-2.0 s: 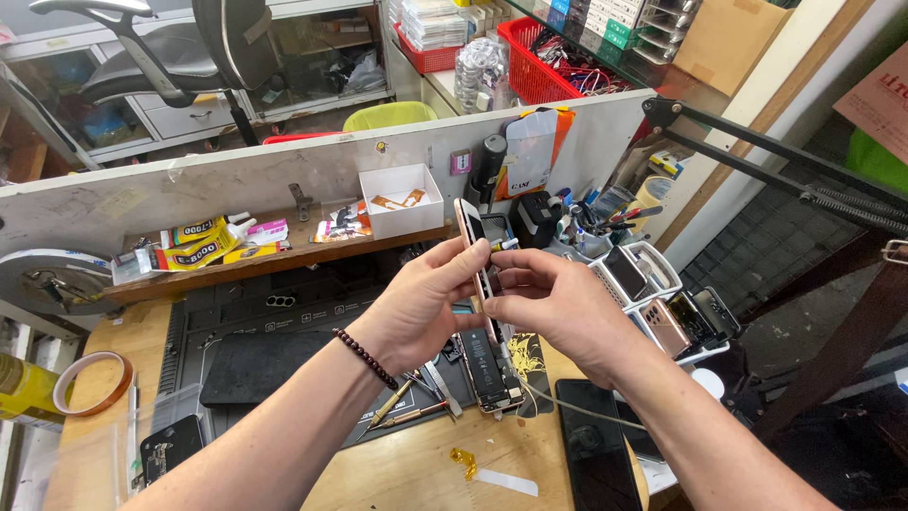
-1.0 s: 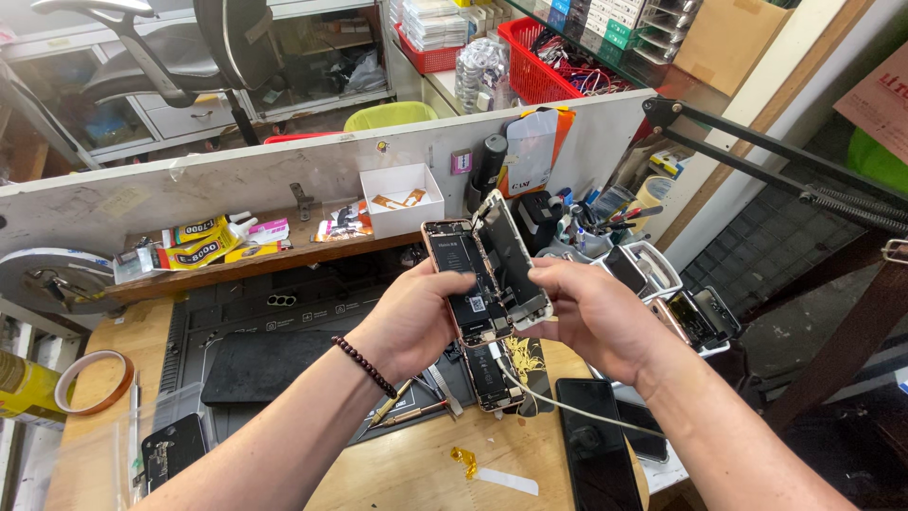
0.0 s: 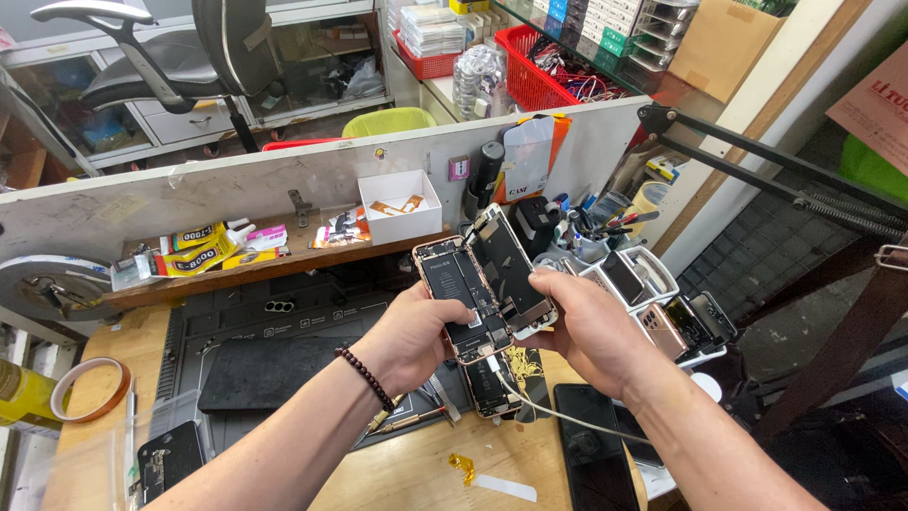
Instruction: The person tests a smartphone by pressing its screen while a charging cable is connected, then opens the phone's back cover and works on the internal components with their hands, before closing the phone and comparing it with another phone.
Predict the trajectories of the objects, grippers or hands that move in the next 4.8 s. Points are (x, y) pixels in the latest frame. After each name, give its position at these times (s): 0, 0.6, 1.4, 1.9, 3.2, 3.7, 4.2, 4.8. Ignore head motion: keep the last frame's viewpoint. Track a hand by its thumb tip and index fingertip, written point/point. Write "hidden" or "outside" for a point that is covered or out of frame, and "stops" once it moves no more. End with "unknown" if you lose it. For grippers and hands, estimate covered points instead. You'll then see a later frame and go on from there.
white smartphone: (480, 288) (475, 293) (470, 304) (466, 303) (465, 289) (468, 288) stops
white charging cable: (562, 416) (560, 418) (557, 427) (556, 423) (522, 391) stops
left hand: (471, 313)/(474, 287) (470, 315)/(477, 288) (470, 323)/(472, 301) (467, 311)/(468, 294) (410, 244)/(473, 248) (414, 243)/(477, 255) (415, 238)/(479, 249) (419, 236)/(483, 246)
right hand: (540, 276)/(513, 282) (532, 284)/(506, 288) (521, 295)/(493, 301) (514, 297)/(484, 296) (498, 338)/(497, 282) (499, 340)/(491, 283) (496, 335)/(494, 281) (496, 318)/(484, 300)

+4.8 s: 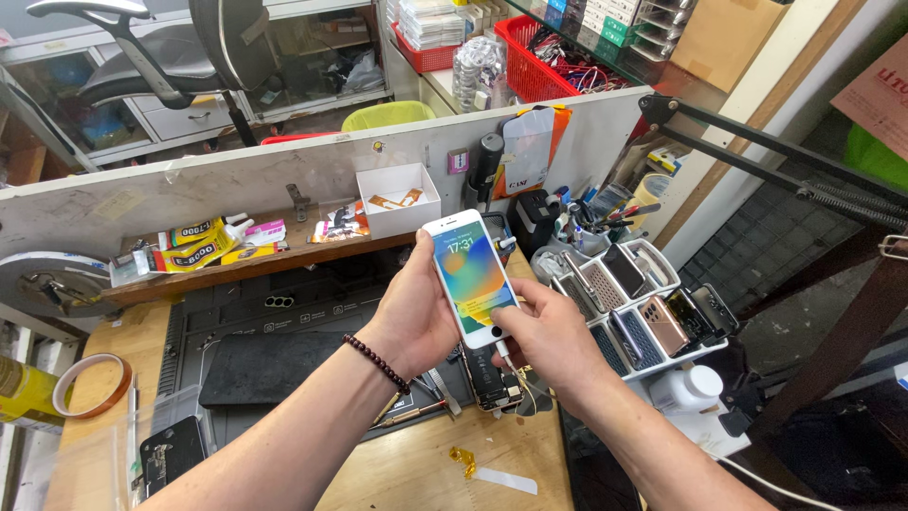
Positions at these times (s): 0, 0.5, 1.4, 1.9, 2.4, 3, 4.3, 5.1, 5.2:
white charging cable: (526, 386) (535, 397) (552, 405) (550, 413) (549, 417) (552, 414) (537, 397) stops
right hand: (496, 312)/(485, 295) (504, 288)/(483, 308) (519, 267)/(510, 247) (502, 268)/(496, 241) (501, 273)/(491, 244) (506, 274)/(494, 244) (493, 333)/(488, 250) stops

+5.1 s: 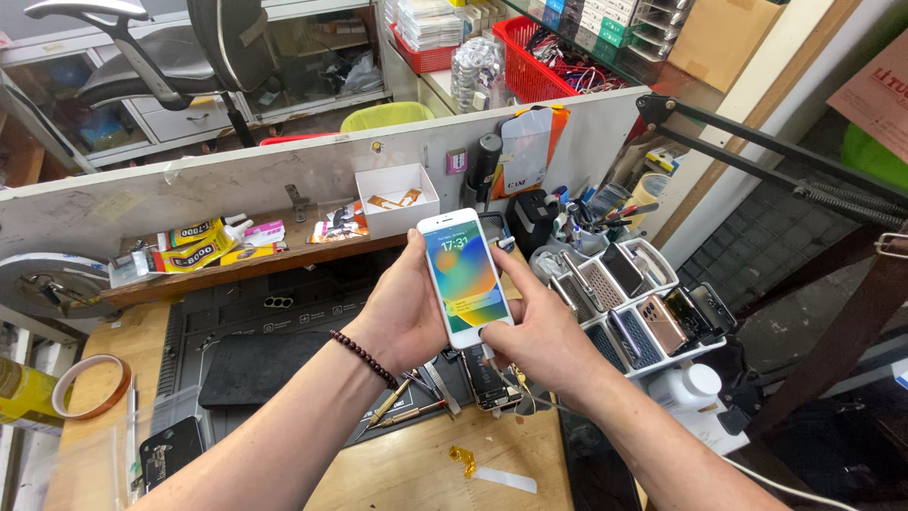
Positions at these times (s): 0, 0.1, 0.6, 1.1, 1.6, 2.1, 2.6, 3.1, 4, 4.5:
white smartphone: (465, 278) (465, 279) (441, 274) (438, 289) (328, 338) (324, 337) (331, 354) (326, 358) (332, 352) (334, 353)
white charging cable: (529, 395) (529, 395) (668, 388) (663, 404) (601, 458) hidden hidden hidden hidden hidden
black rectangular pad: (272, 369) (272, 369) (272, 369) (272, 369) (272, 369) (266, 400) (274, 387) (298, 395) stops
left hand: (414, 225)/(484, 238) (413, 224)/(481, 237) (425, 256)/(448, 252) (420, 273)/(438, 268) (305, 324)/(319, 326) (305, 337)/(320, 336) (306, 383)/(313, 393) (293, 394)/(297, 312) (296, 329)/(299, 324) (299, 323)/(305, 330)
right hand: (490, 335)/(488, 251) (488, 336)/(484, 251) (478, 322)/(499, 318) (485, 330)/(496, 328) (563, 455)/(572, 448) (377, 370)/(381, 319) (365, 382)/(359, 319) (363, 382)/(356, 313) (377, 368)/(390, 337) (379, 369)/(393, 337)

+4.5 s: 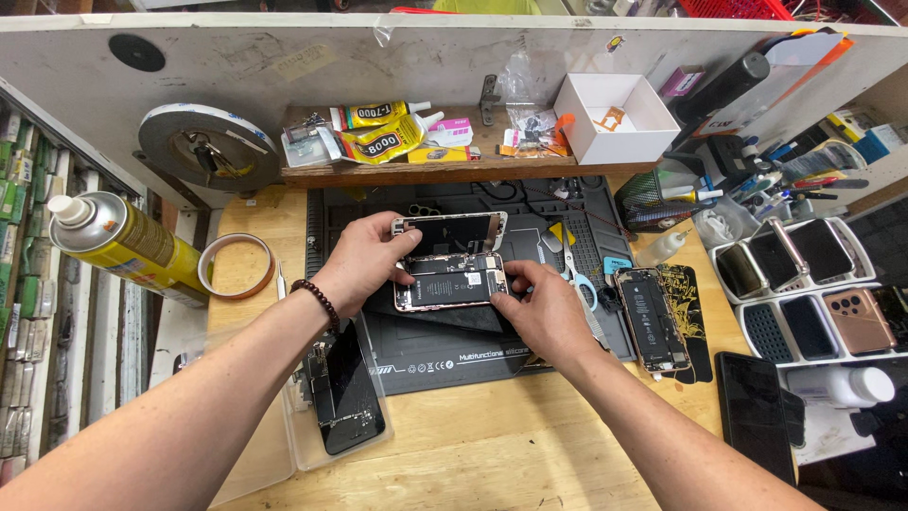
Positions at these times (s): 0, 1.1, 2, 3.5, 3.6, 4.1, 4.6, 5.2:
left hand: (418, 235)/(420, 243) (408, 213)/(420, 240) (409, 212)/(421, 236) (410, 207)/(425, 227) (410, 205)/(420, 221) (410, 206)/(421, 220) (409, 212)/(427, 232) (417, 222)/(424, 236)
right hand: (494, 299)/(507, 268) (473, 271)/(466, 244) (501, 262)/(502, 246) (496, 243)/(488, 251) (497, 249)/(492, 247) (491, 265)/(482, 255) (493, 260)/(484, 251) (498, 227)/(494, 217)

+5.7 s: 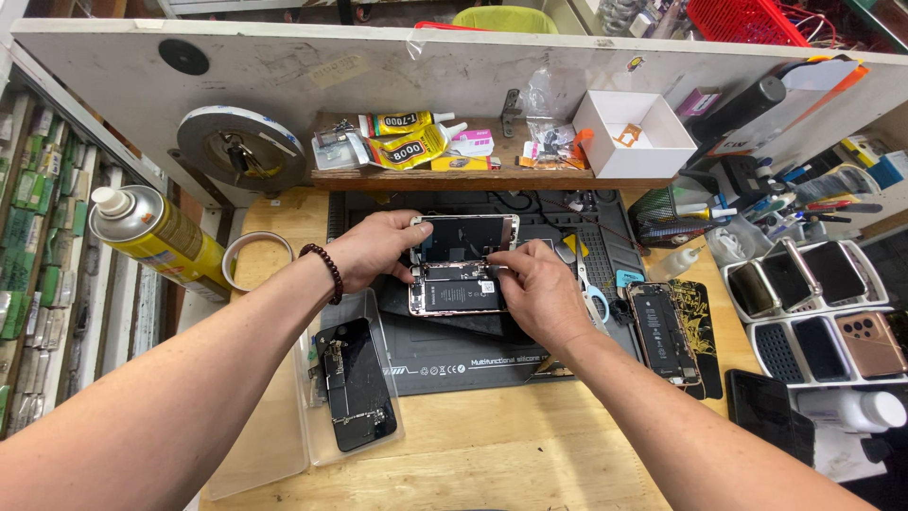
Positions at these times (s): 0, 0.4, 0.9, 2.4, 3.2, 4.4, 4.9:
left hand: (431, 226)/(436, 241) (433, 228)/(437, 243) (432, 227)/(438, 243) (434, 232)/(443, 242) (436, 237)/(440, 249) (440, 239)/(440, 253) (444, 239)/(446, 253)
right hand: (502, 274)/(489, 262) (506, 275)/(491, 267) (504, 285)/(491, 272) (506, 294)/(488, 273) (489, 320)/(487, 277) (499, 296)/(493, 271) (512, 289)/(497, 272)

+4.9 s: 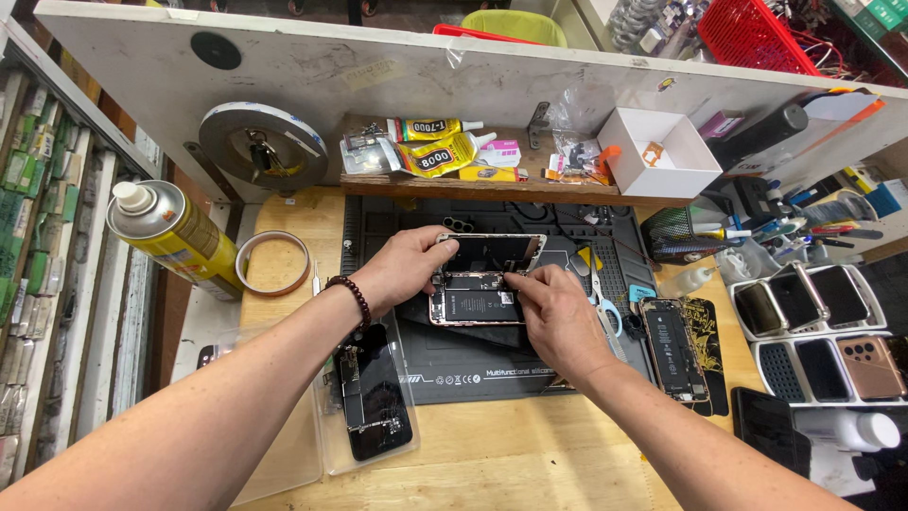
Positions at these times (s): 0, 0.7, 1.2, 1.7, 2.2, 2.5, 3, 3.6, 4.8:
left hand: (455, 244)/(456, 258) (456, 252)/(460, 255) (455, 252)/(461, 254) (456, 253)/(460, 259) (456, 253)/(460, 259) (453, 250)/(455, 258) (453, 251)/(456, 261) (454, 253)/(461, 259) (460, 264)/(466, 264)
right hand: (521, 297)/(506, 280) (521, 302)/(507, 287) (519, 300)/(504, 287) (520, 300)/(506, 289) (518, 294)/(503, 285) (525, 302)/(514, 287) (512, 306)/(506, 285) (512, 309)/(503, 290) (511, 314)/(516, 306)

